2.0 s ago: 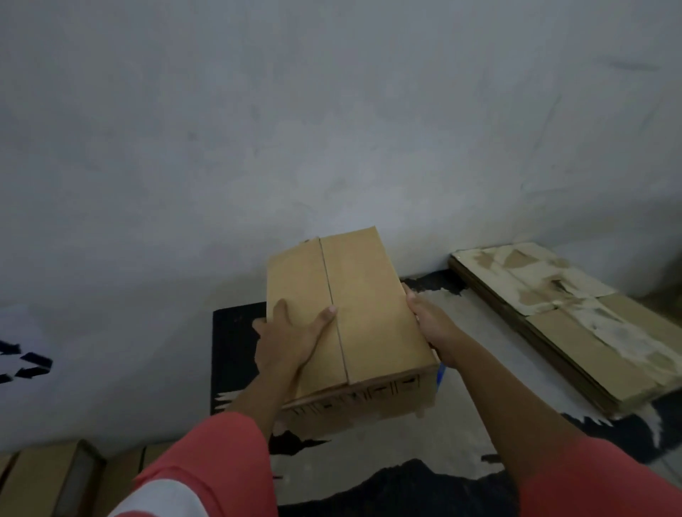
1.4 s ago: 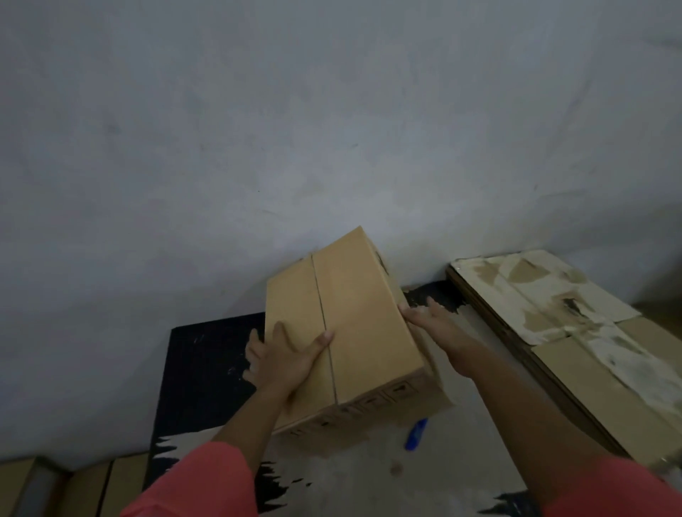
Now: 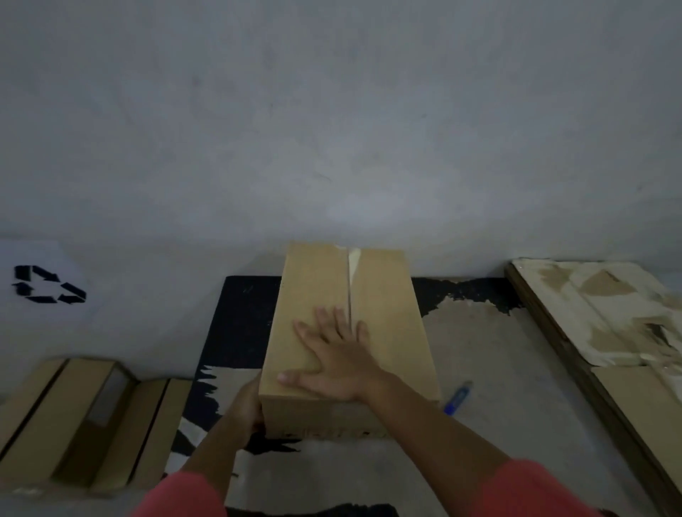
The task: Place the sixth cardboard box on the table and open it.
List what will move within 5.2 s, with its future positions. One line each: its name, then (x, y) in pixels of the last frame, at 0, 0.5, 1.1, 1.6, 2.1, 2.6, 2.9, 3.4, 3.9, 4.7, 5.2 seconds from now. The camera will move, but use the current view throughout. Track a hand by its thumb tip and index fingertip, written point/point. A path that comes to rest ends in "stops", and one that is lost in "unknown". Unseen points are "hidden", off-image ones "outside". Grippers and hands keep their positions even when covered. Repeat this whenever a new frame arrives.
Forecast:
cardboard box with shipping labels: (350, 336) (343, 339) (349, 346) (350, 345) (338, 343) (337, 346) (334, 345) (342, 341) (347, 347) (349, 356) (349, 356)
blue utility knife: (457, 399) (457, 399) (447, 413) (467, 339) (360, 282) (345, 284) (345, 294) (368, 380) (411, 500) (385, 453) (376, 441)
left hand: (272, 375)/(287, 388) (339, 306)/(324, 274) (349, 332)/(332, 294) (334, 314)/(329, 292) (331, 308)/(320, 273) (330, 311)/(318, 273) (331, 311)/(319, 274) (329, 312)/(312, 278) (338, 322)/(313, 305) (323, 422)/(320, 341) (323, 423)/(320, 352)
right hand: (281, 378)/(296, 318) (338, 345)/(338, 336) (451, 390)/(466, 402) (459, 324)/(462, 337) (348, 261)/(363, 273) (338, 264)/(344, 269) (339, 274)/(344, 274) (353, 357)/(365, 362) (399, 473)/(417, 496) (369, 452)/(396, 457) (363, 436)/(392, 448)

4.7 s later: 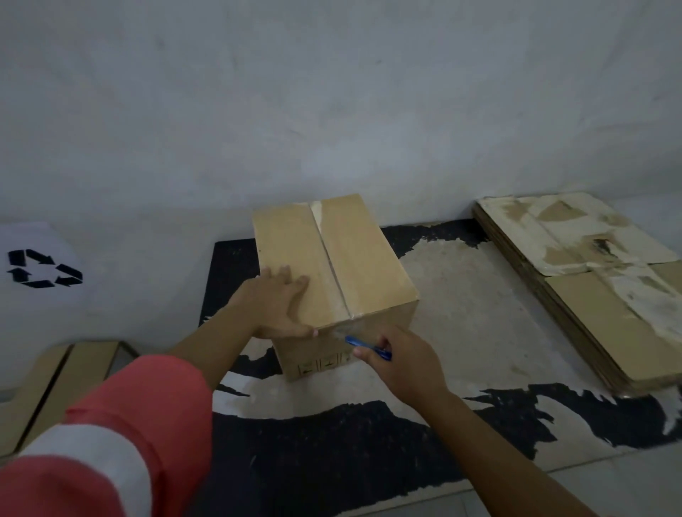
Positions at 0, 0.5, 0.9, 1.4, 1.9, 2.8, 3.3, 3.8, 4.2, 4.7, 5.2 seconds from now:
cardboard box with shipping labels: (332, 279) (333, 279) (333, 280) (333, 280) (331, 274) (330, 272) (326, 266) (332, 266) (341, 270) stops
blue utility knife: (369, 348) (360, 337) (382, 330) (413, 323) (337, 228) (391, 227) (367, 273) (406, 271) (405, 302) (395, 313) (393, 309)
left hand: (315, 332)/(306, 272) (315, 332)/(307, 281) (314, 336)/(320, 277) (320, 333)/(317, 274) (355, 290)/(292, 256) (277, 250)/(227, 235) (303, 220)/(281, 208) (357, 319)/(342, 257) (352, 314)/(347, 255) (358, 308)/(354, 258) (351, 312)/(352, 260)
right hand: (355, 346)/(378, 350) (349, 334)/(374, 341) (372, 325)/(397, 337) (402, 322)/(431, 330) (326, 243)/(343, 228) (361, 240)/(408, 227) (359, 289)/(370, 276) (391, 285)/(390, 274) (387, 307)/(395, 268) (380, 312)/(391, 266) (378, 309)/(407, 317)

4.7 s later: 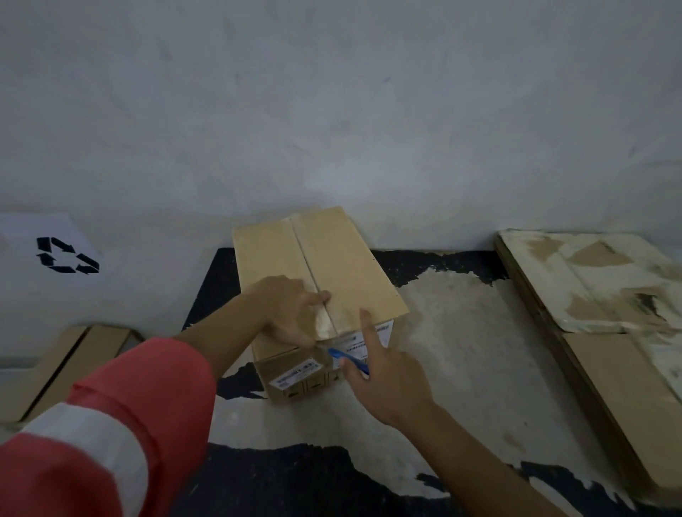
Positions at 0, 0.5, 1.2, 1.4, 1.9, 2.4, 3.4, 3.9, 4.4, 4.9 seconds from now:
cardboard box with shipping labels: (318, 298) (315, 300) (318, 300) (319, 297) (314, 290) (309, 292) (309, 291) (308, 297) stops
blue utility knife: (351, 360) (349, 355) (439, 330) (435, 342) (416, 355) stops
left hand: (323, 344)/(333, 286) (316, 348)/(330, 288) (332, 345)/(324, 289) (330, 304)/(306, 277) (313, 300)/(304, 271) (312, 302)/(304, 271) (190, 280)/(189, 223) (233, 253)/(235, 261) (268, 352)/(259, 281) (285, 320)/(257, 276)
right hand: (341, 354)/(364, 303) (342, 350)/(372, 364) (442, 338)/(455, 347) (433, 354)/(444, 355) (361, 259)/(370, 259) (304, 276)/(345, 250) (413, 250)/(411, 245) (379, 264)/(387, 258) (366, 326)/(407, 282) (380, 322)/(409, 284)

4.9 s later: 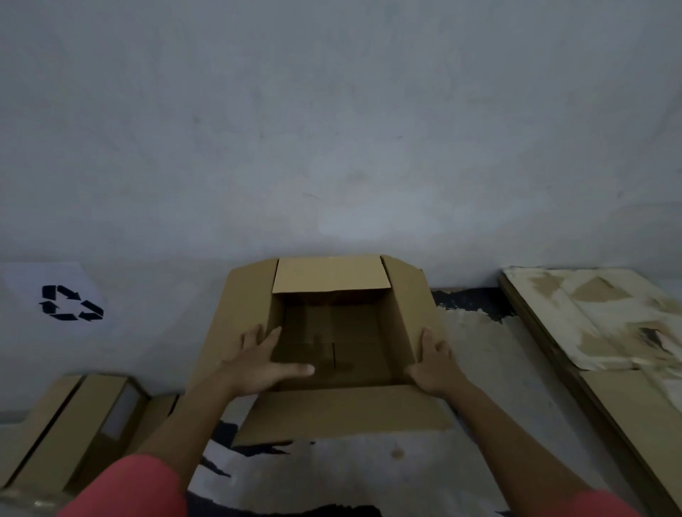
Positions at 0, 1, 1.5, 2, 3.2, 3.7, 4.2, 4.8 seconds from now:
cardboard box with shipping labels: (332, 350) (339, 327) (304, 335) (307, 339) (302, 354) (299, 353) (306, 353) (337, 381)
left hand: (319, 372)/(280, 324) (345, 251)/(267, 248) (291, 259)/(261, 237) (358, 274)/(302, 249) (353, 254)/(303, 240) (310, 256)/(315, 243) (312, 245)/(304, 228) (358, 288)/(313, 258)
right hand: (404, 367)/(429, 327) (339, 322)/(348, 268) (310, 308)/(342, 258) (347, 272)/(339, 263) (351, 280)/(336, 259) (368, 334)/(366, 337) (364, 300)/(385, 290) (394, 266)/(393, 286)

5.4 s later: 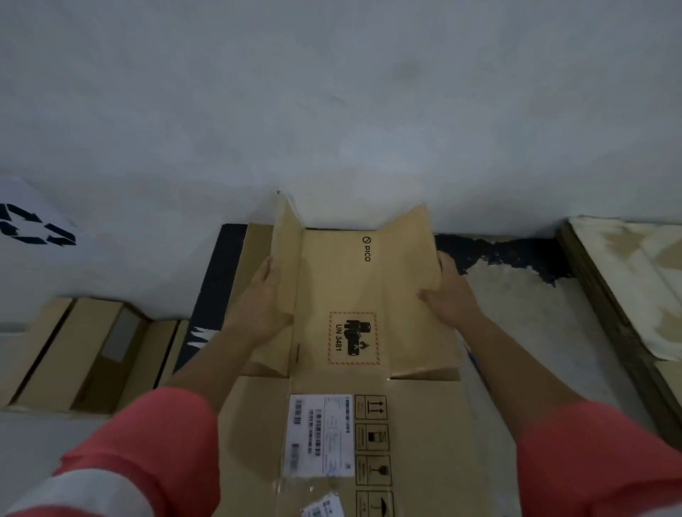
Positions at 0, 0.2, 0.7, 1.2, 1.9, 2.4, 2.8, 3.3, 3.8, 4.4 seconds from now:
cardboard box with shipping labels: (346, 373) (338, 373) (334, 379) (335, 388) (534, 456) outside outside outside outside outside
left hand: (296, 316)/(278, 250) (271, 333)/(232, 270) (264, 334)/(205, 336) (263, 326)/(227, 323) (436, 345)/(376, 326) outside/(614, 288) outside/(663, 279) outside/(632, 308) (666, 316)/(610, 309) (673, 325)/(604, 298)
right hand: (419, 290)/(434, 253) (424, 301)/(435, 275) (400, 342)/(463, 343) (407, 345)/(453, 347) (669, 401)/outside outside outside outside outside outside

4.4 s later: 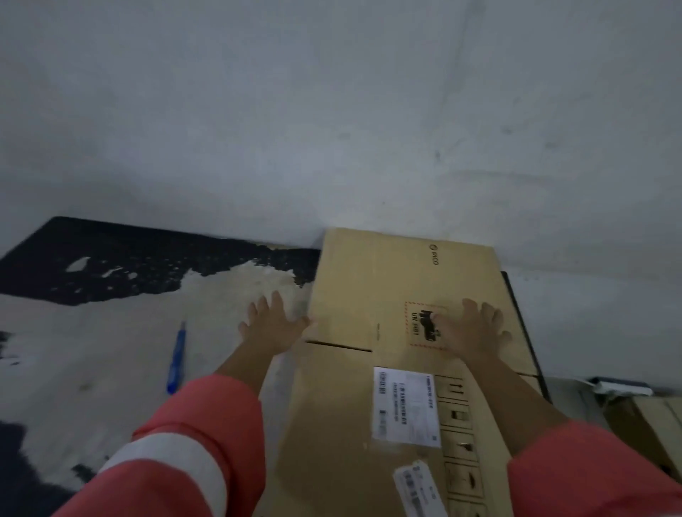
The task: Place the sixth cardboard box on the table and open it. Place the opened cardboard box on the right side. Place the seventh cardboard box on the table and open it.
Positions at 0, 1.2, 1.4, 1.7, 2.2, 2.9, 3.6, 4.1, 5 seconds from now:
cardboard box with shipping labels: (403, 368) hidden hidden hidden hidden hidden hidden hidden (114, 354)
left hand: (310, 311)/(270, 286) outside outside outside outside outside outside outside outside
right hand: (435, 314)/(466, 302) outside outside outside outside outside outside outside outside

